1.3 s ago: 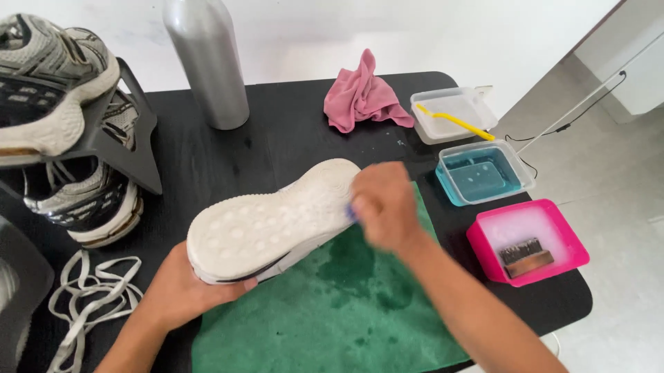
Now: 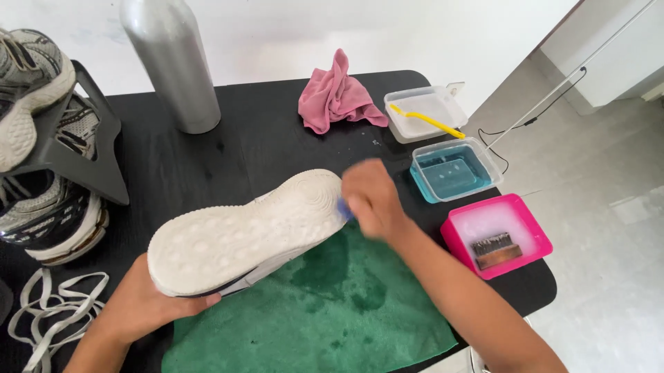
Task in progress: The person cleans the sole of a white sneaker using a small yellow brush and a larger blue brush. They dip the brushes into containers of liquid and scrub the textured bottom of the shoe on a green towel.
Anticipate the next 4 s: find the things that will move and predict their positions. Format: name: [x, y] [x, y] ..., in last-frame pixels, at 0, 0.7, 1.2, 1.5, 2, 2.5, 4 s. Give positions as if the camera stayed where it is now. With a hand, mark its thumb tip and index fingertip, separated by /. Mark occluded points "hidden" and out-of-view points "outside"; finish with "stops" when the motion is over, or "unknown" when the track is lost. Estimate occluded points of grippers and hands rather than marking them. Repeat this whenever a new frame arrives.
white sneaker: [247, 234] [245, 243] [254, 243] [256, 243] [254, 245] [251, 242] [250, 250]
blue-bristled wooden scrub brush: [350, 206] [256, 230] [263, 211] [316, 187] [314, 197] [302, 184] [308, 194]
left hand: [216, 302]/[208, 237] [223, 306]/[217, 243] [222, 307]/[213, 240] [223, 307]/[215, 239] [221, 311]/[209, 241] [224, 308]/[212, 244] [223, 317]/[212, 256]
right hand: [351, 195]/[350, 206] [253, 216]/[248, 208] [265, 201]/[262, 199] [315, 164]/[310, 169] [308, 179]/[307, 180] [289, 171]/[296, 181] [292, 197]/[310, 188]

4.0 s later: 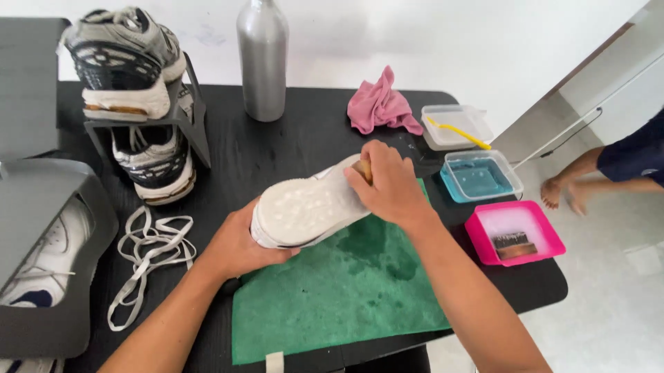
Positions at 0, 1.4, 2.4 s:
blue-bristled wooden scrub brush: [364, 169] [351, 158] [373, 185]
right hand: [352, 170]/[366, 164] [347, 151]/[344, 152] [375, 178]/[372, 178]

